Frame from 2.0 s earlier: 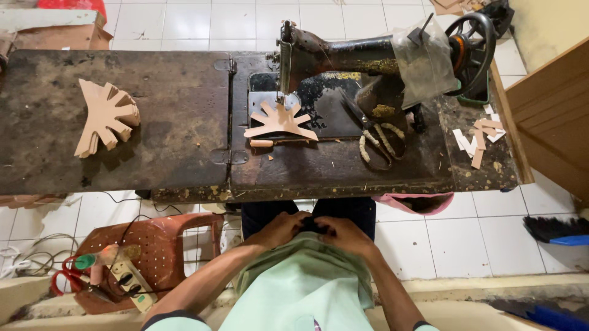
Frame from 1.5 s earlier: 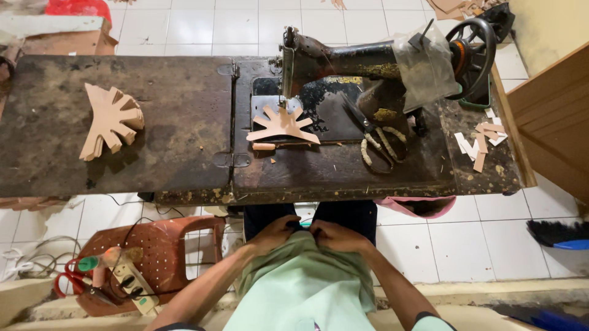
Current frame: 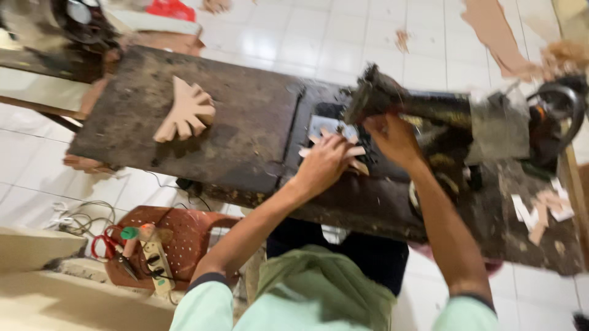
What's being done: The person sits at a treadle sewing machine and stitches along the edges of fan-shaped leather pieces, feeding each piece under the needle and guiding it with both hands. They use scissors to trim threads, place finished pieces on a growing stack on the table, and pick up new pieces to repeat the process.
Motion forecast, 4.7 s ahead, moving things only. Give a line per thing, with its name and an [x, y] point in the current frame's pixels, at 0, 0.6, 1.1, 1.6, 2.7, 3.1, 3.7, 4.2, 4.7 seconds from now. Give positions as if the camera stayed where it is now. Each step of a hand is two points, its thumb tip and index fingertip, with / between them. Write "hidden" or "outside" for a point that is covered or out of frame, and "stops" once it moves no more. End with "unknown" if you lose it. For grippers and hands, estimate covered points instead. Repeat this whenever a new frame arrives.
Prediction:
fan-shaped tan leather piece: [333, 150] [324, 157] [319, 153] [314, 136] [322, 131] [299, 125] [319, 151] [321, 146] [313, 133]
left hand: [351, 160]/[353, 145] [347, 171]/[348, 162] [350, 173]/[346, 161] [334, 163]/[328, 155] [327, 142]/[331, 127] [325, 153]/[317, 138] [323, 165]/[326, 153] [320, 161]/[324, 151] [310, 127]/[308, 122]
right hand: [365, 131]/[366, 124] [362, 122]/[357, 114] [356, 126]/[350, 128] [355, 125]/[349, 123] [354, 123]/[347, 122] [354, 125]/[349, 115] [354, 123]/[347, 127] [355, 123]/[347, 122] [356, 121]/[347, 115]

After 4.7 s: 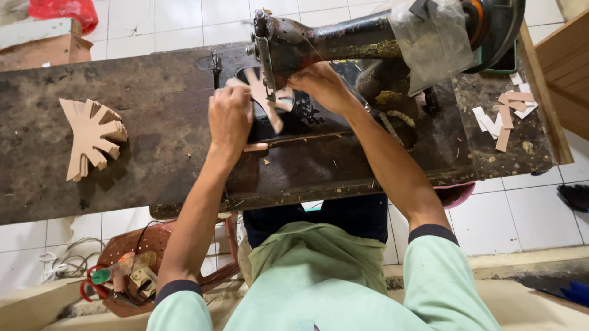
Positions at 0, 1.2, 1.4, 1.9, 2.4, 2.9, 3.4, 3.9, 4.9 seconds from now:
fan-shaped tan leather piece: [263, 97] [255, 110] [272, 118] [272, 114] [267, 101] [263, 88] [280, 87] [280, 84] [295, 78]
fan-shaped tan leather piece: [87, 134] [87, 134] [87, 134] [87, 134] [87, 134] [87, 134] [87, 134] [87, 134] [284, 146]
left hand: [251, 97]/[247, 92] [278, 130]/[262, 118] [291, 141]/[277, 126] [278, 134]/[275, 118] [261, 125]/[262, 114] [278, 112]/[257, 87] [272, 108]/[271, 90] [262, 109]/[255, 89] [274, 145]/[272, 124]
right hand: [293, 76]/[283, 71] [293, 78]/[287, 78] [294, 77]/[285, 76] [293, 77]/[288, 80] [293, 77]/[287, 78] [293, 76]/[283, 74] [412, 61]/[406, 51] outside [307, 123]/[306, 101]

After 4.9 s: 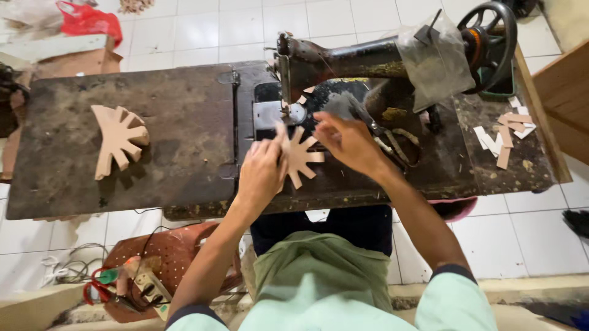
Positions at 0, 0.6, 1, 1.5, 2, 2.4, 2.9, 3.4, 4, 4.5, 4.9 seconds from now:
fan-shaped tan leather piece: [294, 155] [295, 149] [295, 146] [294, 143] [291, 136] [292, 134] [292, 134] [292, 134] [294, 133] [290, 131] [271, 121]
large scissors with wrapped handles: [383, 134] [383, 134] [383, 134] [383, 134] [379, 137] [342, 128] [329, 122] [331, 125] [396, 132] stops
left hand: [283, 155]/[283, 136] [289, 146]/[288, 124] [288, 139]/[288, 123] [288, 138]/[287, 127] [281, 134]/[268, 112] [277, 98]/[277, 93] [279, 87]/[279, 90] [282, 92]/[282, 90] [307, 150]/[308, 129] [304, 149]/[304, 133] [285, 145]/[280, 132]
right hand: [316, 136]/[315, 115] [298, 86]/[299, 65] [298, 86]/[300, 61] [316, 105]/[320, 92] [383, 157]/[390, 127] [338, 147]/[356, 134] [327, 136]/[336, 118] [330, 143]/[347, 136] [306, 107]/[312, 97] [309, 100]/[305, 102] [303, 101]/[307, 110]

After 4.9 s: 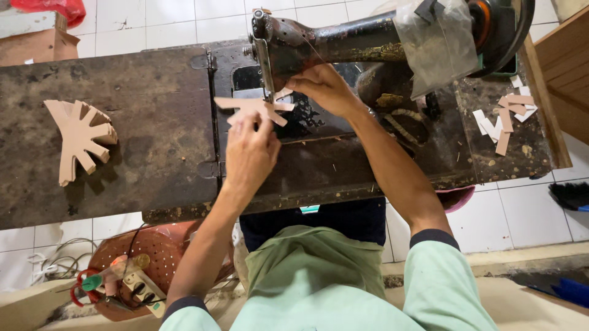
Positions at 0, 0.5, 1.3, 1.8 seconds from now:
fan-shaped tan leather piece: [256, 109] [264, 95] [245, 99] [274, 124]
left hand: [273, 136]/[267, 121] [271, 110]/[262, 93] [270, 118]/[252, 103] [286, 135]/[276, 126]
right hand: [290, 85]/[295, 95] [288, 85]/[281, 84] [285, 85]/[282, 80] [288, 84]/[281, 77]

